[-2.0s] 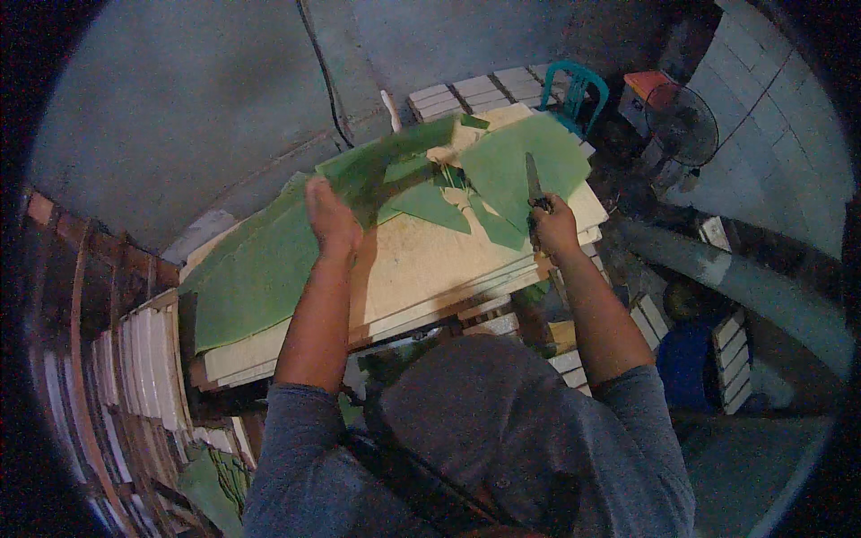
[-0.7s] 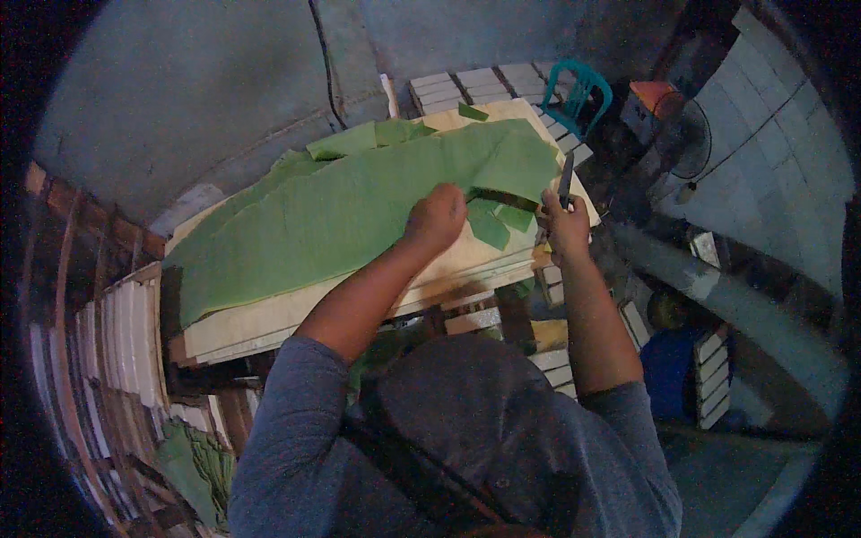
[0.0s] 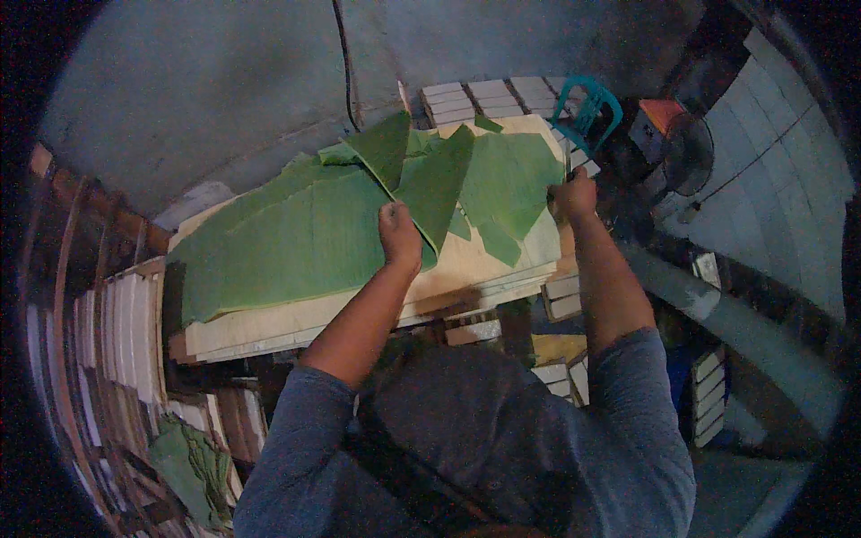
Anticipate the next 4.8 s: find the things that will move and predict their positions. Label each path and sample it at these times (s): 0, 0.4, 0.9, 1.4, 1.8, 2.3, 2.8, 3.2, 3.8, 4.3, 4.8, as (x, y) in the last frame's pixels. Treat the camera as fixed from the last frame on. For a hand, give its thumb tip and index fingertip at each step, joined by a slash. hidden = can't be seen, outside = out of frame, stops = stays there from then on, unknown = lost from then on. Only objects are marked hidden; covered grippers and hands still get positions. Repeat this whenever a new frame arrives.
knife with black and yellow handle: (568, 164) (595, 145) (413, 84) (433, 142) (591, 192) (544, 261) (540, 265) (516, 186) (516, 207) (542, 277) (511, 182)
broad green banana leaf: (343, 229) (346, 225) (327, 236) (334, 228) (369, 226) (383, 224) (385, 220) (367, 224) (358, 228) (363, 235) (345, 228)
banana leaf offcut: hidden hidden hidden (543, 192) (574, 223) (589, 223) stops
left hand: (398, 202)/(401, 204) (452, 215)/(456, 199) (521, 247)/(527, 221) (542, 256)/(550, 239) (510, 247)/(514, 240) (522, 251)/(522, 244) (524, 245)/(520, 241) (487, 216)/(482, 184) (476, 191)/(478, 176) (496, 246)/(496, 220) (476, 234)/(473, 223)
right hand: (559, 185)/(577, 172) (574, 161)/(587, 153) (420, 115)/(423, 93) (432, 162)/(433, 156) (587, 209)/(594, 192) (553, 300)/(556, 271) (548, 312)/(552, 277) (525, 222)/(528, 202) (524, 248)/(530, 221) (559, 322)/(561, 292) (495, 215)/(512, 205)

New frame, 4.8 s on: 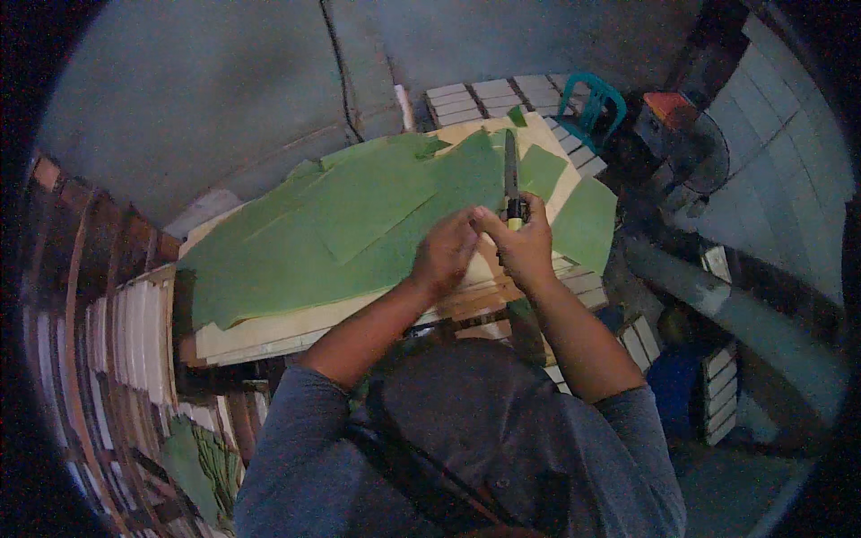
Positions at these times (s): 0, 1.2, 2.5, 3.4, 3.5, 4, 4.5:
knife with black and yellow handle: (513, 182) (506, 194) (517, 267) (547, 222) (546, 204) (626, 184) (483, 187)
broad green banana leaf: (350, 229) (438, 244) (393, 248) (395, 239) (403, 231) (486, 211) (480, 211)
left hand: (478, 233)/(476, 223) (460, 232)/(461, 205) (483, 277)/(483, 256) (477, 258)/(476, 251) (493, 267)/(494, 257) (471, 278)/(479, 261) (455, 231)/(452, 207)
right hand: (496, 214)/(514, 204) (524, 226)/(524, 209) (528, 317)/(532, 281) (522, 259)/(537, 241) (526, 234)/(542, 224) (610, 205)/(626, 198) (496, 225)/(498, 207)

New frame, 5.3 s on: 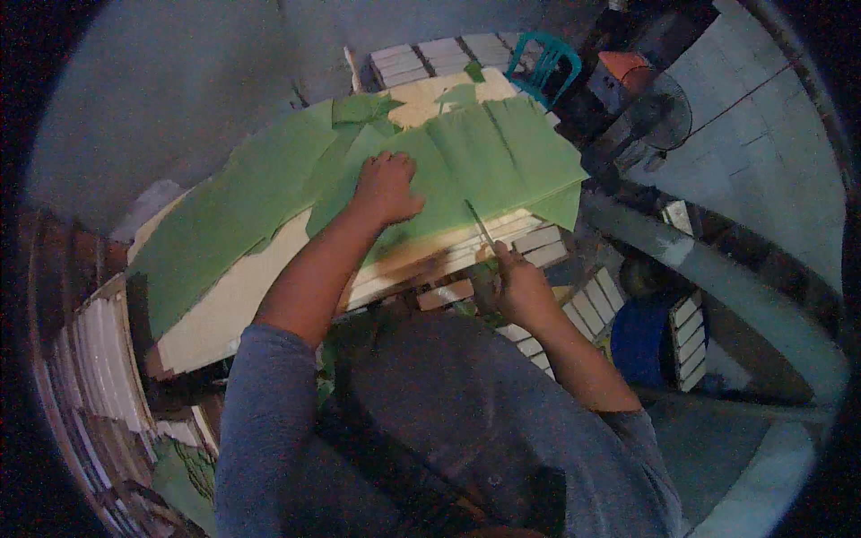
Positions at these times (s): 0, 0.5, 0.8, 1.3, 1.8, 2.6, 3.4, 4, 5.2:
knife with black and yellow handle: (482, 229) (488, 238) (512, 167) (576, 189) (571, 185) hidden hidden hidden (527, 289)
broad green banana leaf: (451, 172) (448, 175) (500, 157) (516, 144) (514, 148) (432, 45) (283, 145) (94, 290) (199, 493)
left hand: (416, 200)/(409, 171) (431, 226)/(423, 196) (385, 203)/(377, 201) (540, 178)/(531, 171) (542, 188)/(535, 177) (264, 30)/(236, 20) (302, 176)/(299, 163) (91, 357)/(87, 339) (150, 373)/(129, 366)
right hand: (495, 277)/(498, 244) (505, 274)/(507, 245) (502, 189)/(503, 184) (559, 197)/(559, 194) (562, 179)/(568, 175) (618, 239)/(617, 230) (612, 247)/(614, 240) (589, 199)/(591, 183) (539, 295)/(535, 298)

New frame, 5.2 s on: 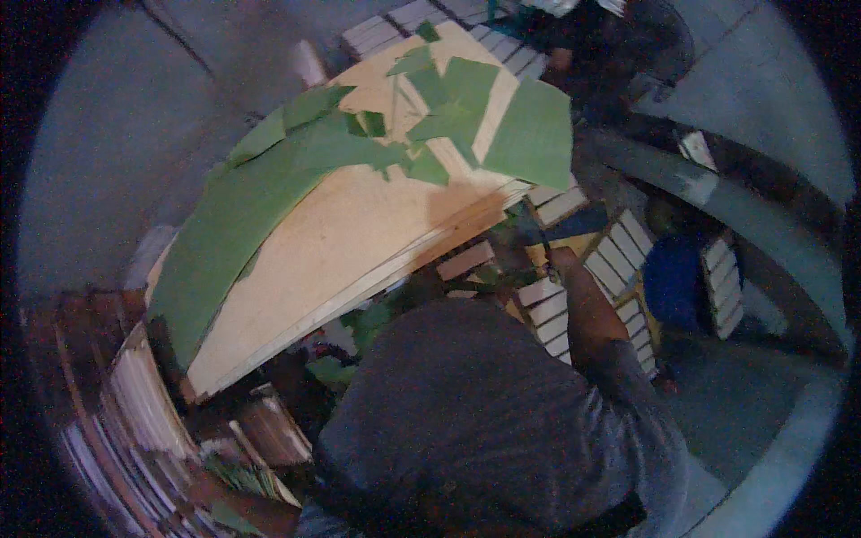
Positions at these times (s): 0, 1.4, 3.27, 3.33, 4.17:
knife with black and yellow handle: (546, 247) (502, 132) (442, 121) (439, 123) (463, 98)
long green banana leaf: (249, 208) (234, 218) (277, 221) (277, 225) (275, 215)
left hand: (189, 398)/(170, 395) (189, 248)/(186, 227) (415, 173)/(412, 145) (416, 173)/(413, 144) (412, 170)/(408, 160)
right hand: (559, 253)/(556, 256) (511, 171)/(528, 154) (455, 168)/(459, 142) (457, 172)/(461, 147) (464, 122)/(461, 114)

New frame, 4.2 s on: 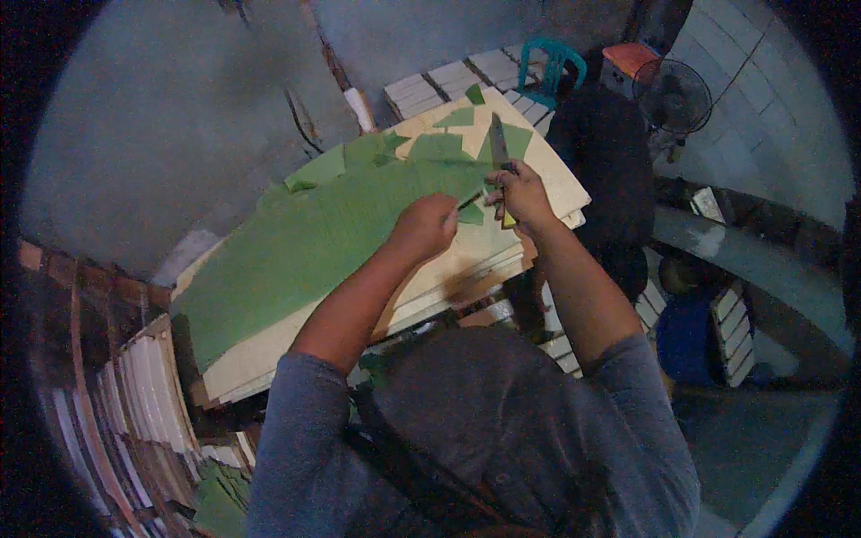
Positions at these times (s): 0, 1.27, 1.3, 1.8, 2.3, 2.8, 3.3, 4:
knife with black and yellow handle: (500, 155) (445, 172) (434, 173) (413, 162) (471, 239) (471, 183) (462, 149) (467, 189)
long green banana leaf: (316, 242) (308, 245) (307, 244) (297, 252) (293, 255) (268, 267) (297, 258) (232, 248)
left hand: (453, 214)/(449, 206) (407, 223)/(404, 205) (405, 224)/(403, 206) (411, 223)/(406, 203) (414, 234)/(409, 209) (330, 209)/(332, 209) (408, 232)/(401, 223) (235, 204)/(229, 210)
right hand: (500, 176)/(497, 169) (464, 196)/(460, 174) (453, 202)/(449, 180) (423, 194)/(425, 180) (492, 285)/(488, 255) (470, 201)/(473, 194) (452, 181)/(464, 166) (481, 218)/(483, 193)

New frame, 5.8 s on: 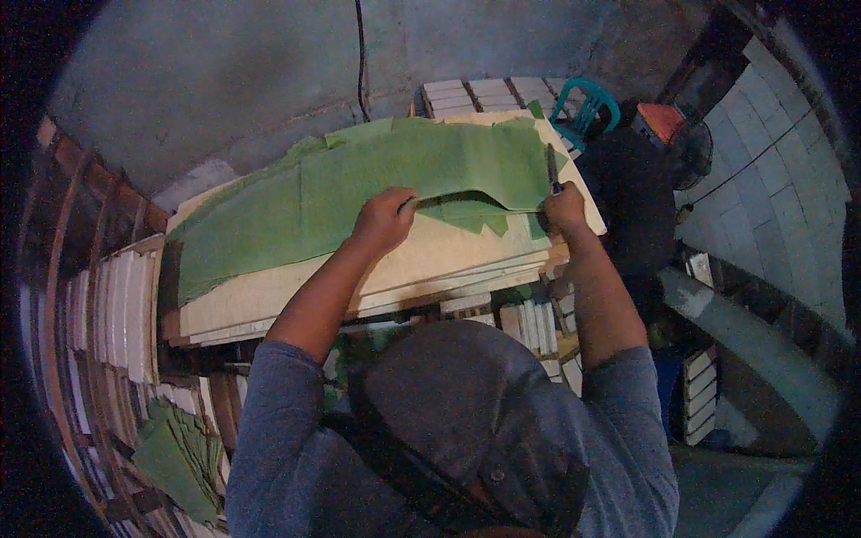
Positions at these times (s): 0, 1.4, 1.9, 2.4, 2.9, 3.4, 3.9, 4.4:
knife with black and yellow handle: (553, 172) (509, 251) (529, 219) (505, 156) (534, 164) (586, 194) (616, 175) (467, 148)
long green banana leaf: (363, 182) (349, 205) (330, 204) (347, 201) (346, 175) (424, 185) (413, 180) (392, 183)
left hand: (413, 208)/(413, 197) (446, 224)/(441, 188) (422, 191)/(421, 190) (446, 209)/(441, 203) (443, 164)/(447, 154) (432, 230)/(440, 216) (438, 230)/(441, 214) (447, 215)/(449, 185)
right hand: (548, 200)/(561, 193) (517, 292)/(519, 270) (527, 253)/(532, 237) (504, 185)/(506, 178) (516, 184)/(523, 181) (563, 193)/(578, 189) (590, 191)/(607, 186) (465, 176)/(471, 171)

